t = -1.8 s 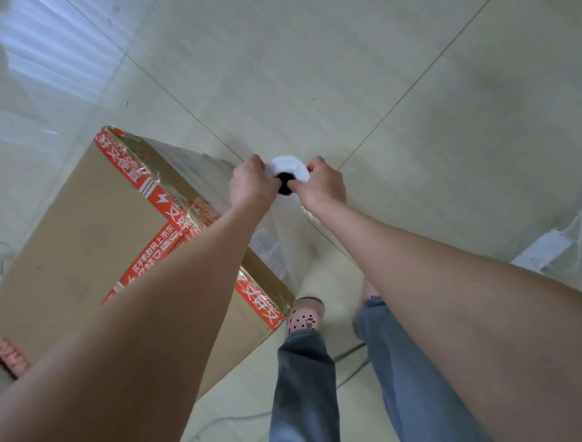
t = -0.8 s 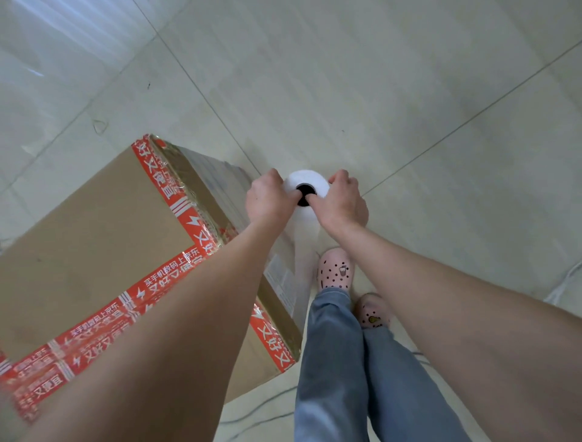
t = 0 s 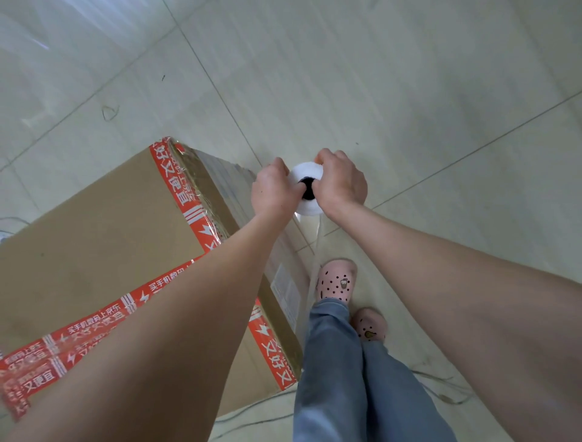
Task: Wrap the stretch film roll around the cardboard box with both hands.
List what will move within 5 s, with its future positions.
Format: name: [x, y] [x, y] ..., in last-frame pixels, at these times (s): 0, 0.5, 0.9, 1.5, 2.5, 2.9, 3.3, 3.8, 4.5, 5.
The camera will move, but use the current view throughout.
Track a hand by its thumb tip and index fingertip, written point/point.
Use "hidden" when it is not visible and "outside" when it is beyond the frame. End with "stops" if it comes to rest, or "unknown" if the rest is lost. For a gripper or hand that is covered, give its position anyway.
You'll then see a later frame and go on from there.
white stretch film roll: [308, 189] [280, 175] [277, 163] [269, 131] [214, 110] [195, 106] [170, 102] [148, 104] [119, 128] [90, 127]
left hand: [299, 182]/[287, 176] [273, 165]/[266, 150] [264, 150]/[259, 143] [255, 124]/[246, 121] [199, 106]/[193, 102] [180, 100]/[177, 95] [156, 104]/[146, 110] [135, 104]/[126, 104] [105, 130]/[101, 128] [86, 134]/[80, 144]
right hand: [329, 175]/[322, 163] [298, 164]/[296, 153] [282, 146]/[287, 133] [281, 115]/[270, 113] [214, 90]/[208, 83] [199, 87]/[194, 80] [170, 93]/[183, 72] [140, 85]/[132, 81] [108, 110]/[104, 110] [71, 107]/[63, 109]

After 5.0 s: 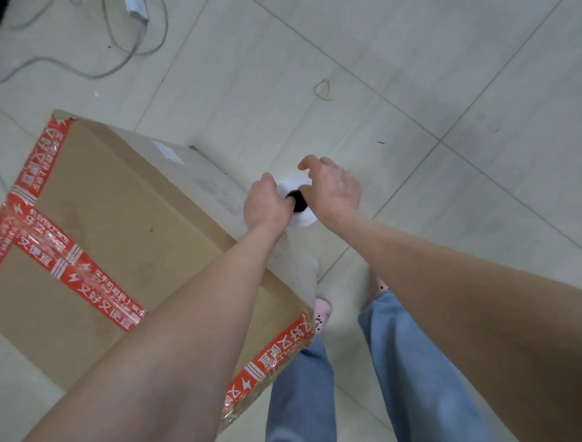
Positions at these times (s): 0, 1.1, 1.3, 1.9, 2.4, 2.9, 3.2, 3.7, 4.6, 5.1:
white stretch film roll: [296, 201] [289, 184] [293, 184] [246, 149] [230, 132] [218, 124] [198, 111] [179, 103] [148, 85] [124, 73]
left hand: [288, 195]/[275, 192] [273, 179]/[266, 171] [275, 172]/[274, 160] [235, 152]/[224, 157] [214, 129]/[209, 121] [204, 119]/[201, 121] [186, 111]/[177, 121] [166, 107]/[157, 107] [133, 88]/[125, 89] [109, 76]/[103, 78]
right hand: [308, 183]/[304, 162] [300, 179]/[300, 171] [296, 175]/[300, 167] [254, 134]/[253, 121] [234, 122]/[238, 107] [213, 102]/[200, 97] [200, 99]/[206, 84] [180, 93]/[174, 74] [150, 69]/[149, 62] [121, 61]/[125, 44]

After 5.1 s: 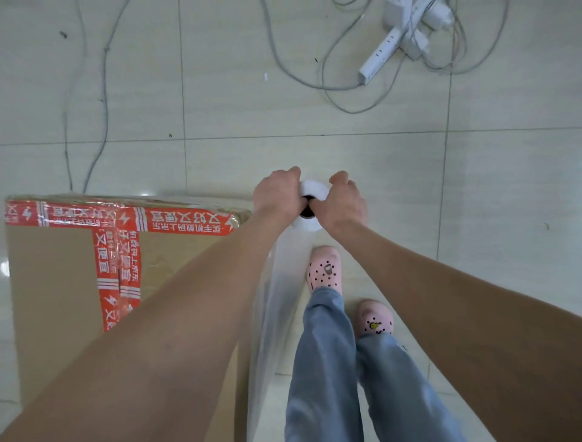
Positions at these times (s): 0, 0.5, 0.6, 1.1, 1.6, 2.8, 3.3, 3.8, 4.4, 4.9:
white stretch film roll: [309, 206] [270, 181] [260, 178] [247, 173] [226, 155] [186, 126] [171, 121] [153, 117] [127, 119] [101, 140]
left hand: [297, 195]/[292, 186] [259, 177]/[246, 174] [250, 175]/[235, 173] [237, 159]/[243, 147] [214, 153]/[210, 149] [177, 129]/[165, 135] [160, 125]/[148, 131] [138, 124]/[131, 123] [110, 121]/[104, 119] [97, 149]/[88, 157]
right hand: [317, 201]/[333, 183] [280, 170]/[277, 154] [271, 164]/[265, 149] [252, 164]/[255, 145] [233, 140]/[227, 123] [193, 107]/[187, 96] [172, 109]/[171, 94] [140, 96]/[140, 99] [125, 107]/[121, 98] [95, 125]/[86, 112]

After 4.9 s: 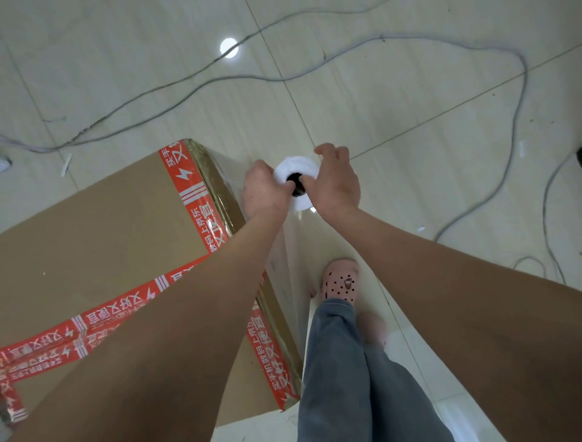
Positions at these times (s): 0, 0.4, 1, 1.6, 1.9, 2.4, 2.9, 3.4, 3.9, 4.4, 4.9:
white stretch film roll: [296, 184] [292, 177] [286, 157] [271, 143] [255, 127] [254, 118] [214, 102] [195, 105] [164, 101] [151, 104] [128, 117]
left hand: [285, 183]/[272, 176] [280, 163]/[278, 154] [276, 149]/[266, 142] [258, 128]/[256, 119] [245, 119]/[234, 117] [239, 105]/[235, 92] [202, 100]/[190, 97] [179, 101]/[171, 97] [154, 104]/[139, 104] [138, 105]/[128, 100] [116, 124]/[107, 132]
right hand: [309, 176]/[317, 151] [298, 161]/[292, 153] [297, 141]/[292, 130] [281, 132]/[279, 119] [252, 113]/[243, 99] [261, 102]/[259, 96] [219, 86]/[207, 73] [190, 83]/[181, 80] [159, 78]/[152, 74] [149, 87]/[146, 80] [121, 112]/[125, 89]

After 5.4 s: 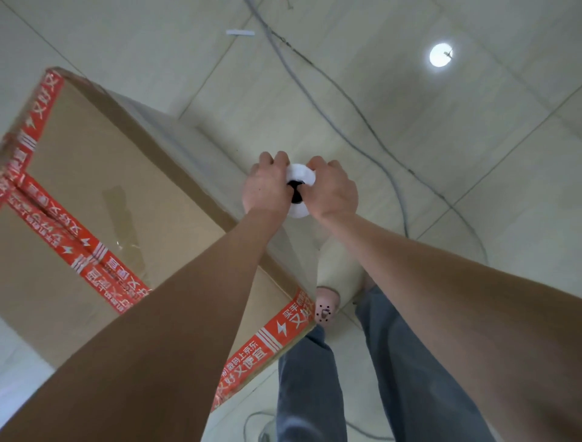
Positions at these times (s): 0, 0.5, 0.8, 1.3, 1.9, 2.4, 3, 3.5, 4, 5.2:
white stretch film roll: [296, 191] [289, 173] [272, 169] [263, 161] [231, 132] [226, 117] [194, 101] [186, 78] [168, 57] [104, 54]
left hand: [282, 181]/[278, 165] [276, 169]/[261, 166] [262, 168]/[247, 159] [245, 152]/[244, 144] [215, 130]/[207, 124] [211, 112]/[202, 101] [179, 98]/[164, 96] [169, 76]/[163, 76] [150, 53]/[146, 53] [91, 55]/[81, 56]
right hand: [306, 182]/[309, 172] [290, 172]/[312, 155] [283, 159]/[286, 146] [267, 147]/[266, 135] [239, 115]/[237, 103] [232, 108]/[236, 93] [198, 88]/[193, 67] [185, 63]/[176, 47] [166, 37]/[161, 31] [102, 36]/[90, 22]

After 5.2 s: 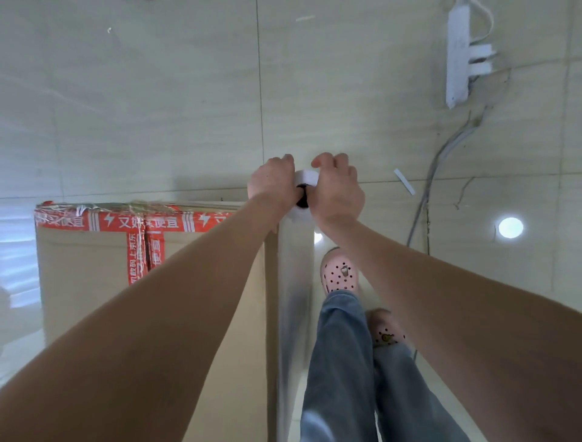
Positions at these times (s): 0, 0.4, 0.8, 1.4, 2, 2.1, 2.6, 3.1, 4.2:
white stretch film roll: [304, 195] [300, 184] [275, 161] [269, 138] [228, 137] [231, 134] [216, 129] [183, 125] [142, 138]
left hand: [294, 186]/[285, 173] [292, 164]/[295, 159] [262, 155]/[249, 152] [253, 132]/[245, 124] [216, 137]/[200, 128] [216, 128]/[211, 114] [202, 133]/[191, 131] [173, 126]/[164, 130] [128, 144]/[122, 138]
right hand: [316, 187]/[318, 163] [311, 172]/[311, 163] [288, 154]/[294, 133] [280, 123]/[280, 106] [234, 119]/[232, 107] [232, 113]/[230, 109] [217, 110]/[215, 100] [178, 104]/[163, 101] [140, 126]/[140, 120]

